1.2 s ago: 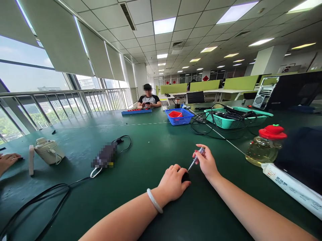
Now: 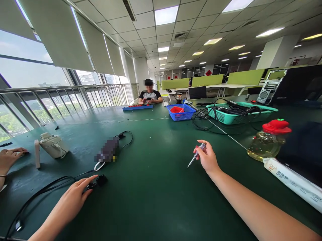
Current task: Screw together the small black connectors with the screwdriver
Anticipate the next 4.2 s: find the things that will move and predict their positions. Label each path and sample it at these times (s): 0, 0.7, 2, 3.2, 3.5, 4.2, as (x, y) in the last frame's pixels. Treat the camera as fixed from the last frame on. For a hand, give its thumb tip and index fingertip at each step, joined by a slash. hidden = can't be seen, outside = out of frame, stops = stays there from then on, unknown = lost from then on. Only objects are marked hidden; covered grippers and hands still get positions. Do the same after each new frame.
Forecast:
left hand: (92, 187)/(97, 175) (106, 174)/(106, 170) (96, 177)/(102, 172) (105, 175)/(103, 172) (101, 173)/(102, 170) (98, 175)/(101, 168)

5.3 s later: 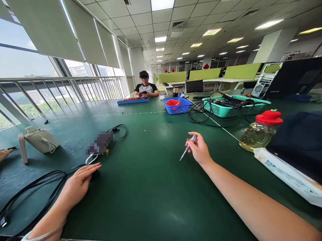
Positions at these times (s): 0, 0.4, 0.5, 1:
left hand: (92, 174)/(101, 166) (86, 171)/(91, 162) (79, 172)/(83, 164) (80, 172)/(82, 165)

